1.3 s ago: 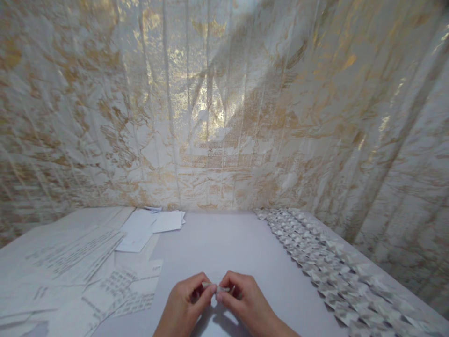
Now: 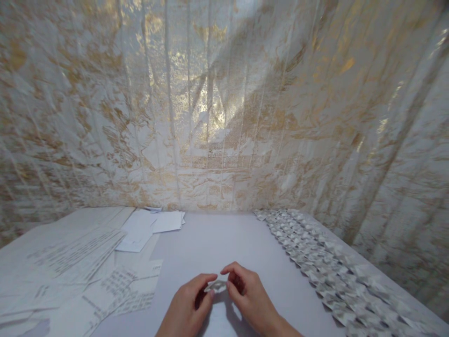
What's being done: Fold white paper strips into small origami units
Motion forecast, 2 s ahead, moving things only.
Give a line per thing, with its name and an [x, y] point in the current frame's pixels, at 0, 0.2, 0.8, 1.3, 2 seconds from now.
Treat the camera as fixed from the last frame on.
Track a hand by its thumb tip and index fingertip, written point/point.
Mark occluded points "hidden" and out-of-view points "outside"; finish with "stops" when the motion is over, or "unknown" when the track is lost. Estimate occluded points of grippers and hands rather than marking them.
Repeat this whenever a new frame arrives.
small white origami unit: [217, 286] [217, 288] [215, 292] [216, 292] [218, 296]
left hand: [213, 290]/[220, 284] [208, 293]/[213, 280] [206, 297]/[211, 280] [205, 284]/[210, 279] [206, 301]/[215, 286]
right hand: [228, 287]/[219, 280] [229, 291]/[217, 278] [226, 296]/[222, 291] [227, 298]/[216, 296] [228, 302]/[215, 296]

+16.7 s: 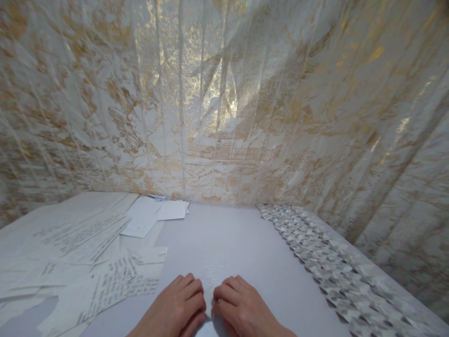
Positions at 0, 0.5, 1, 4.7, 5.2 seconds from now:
white paper piece with writing: [208, 301] [211, 303] [209, 306] [202, 308] [208, 303]
left hand: [199, 312]/[201, 320] [199, 307]/[204, 309] [201, 305]/[204, 310] unknown
right hand: [214, 308]/[216, 314] [214, 315]/[214, 319] [211, 325]/[216, 323] [226, 296]/[204, 307] [212, 320]/[209, 299]

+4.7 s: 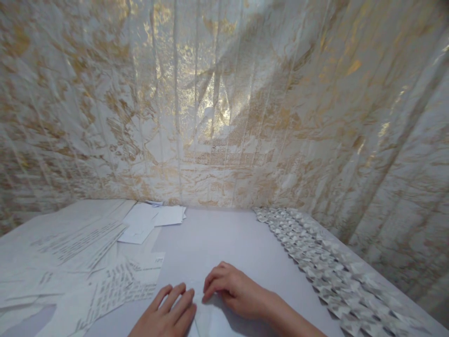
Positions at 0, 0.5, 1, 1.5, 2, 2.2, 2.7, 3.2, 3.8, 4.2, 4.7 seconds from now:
white paper piece with writing: [199, 311] [206, 307] [205, 303] [203, 300] [206, 298] [208, 292] [205, 299] [207, 289] [206, 289] [203, 290] [210, 286]
right hand: [223, 298]/[201, 309] [210, 322]/[206, 303] [211, 305]/[207, 307] [212, 303]/[205, 295] [222, 303]/[212, 289] [208, 312]/[209, 296] [221, 296]/[212, 296] [216, 288]/[215, 291] [215, 287]/[215, 288] [205, 296]/[199, 298] [234, 284]/[223, 295]

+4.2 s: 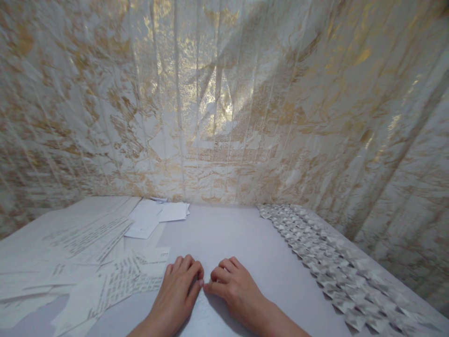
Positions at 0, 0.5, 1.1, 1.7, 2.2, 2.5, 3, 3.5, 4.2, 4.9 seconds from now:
white paper piece with writing: [206, 284] [213, 280] [209, 283] [215, 283] [215, 280] [213, 281] [217, 288] [219, 289] [214, 280] [217, 287]
left hand: [198, 280]/[202, 285] [202, 282]/[206, 286] [202, 279]/[205, 287] [214, 291]/[210, 283] [211, 277]/[210, 280] [206, 279]/[208, 284] [206, 291]/[211, 304] [211, 290]/[211, 299] [210, 286]/[207, 286] [212, 281]/[214, 281]
right hand: [209, 290]/[203, 292] [237, 279]/[226, 289] [214, 285]/[212, 288] [223, 286]/[211, 282] [219, 283]/[205, 273] [219, 287]/[208, 271] [215, 280]/[220, 288] [219, 276]/[221, 287] [221, 293]/[215, 297] [228, 285]/[220, 295]

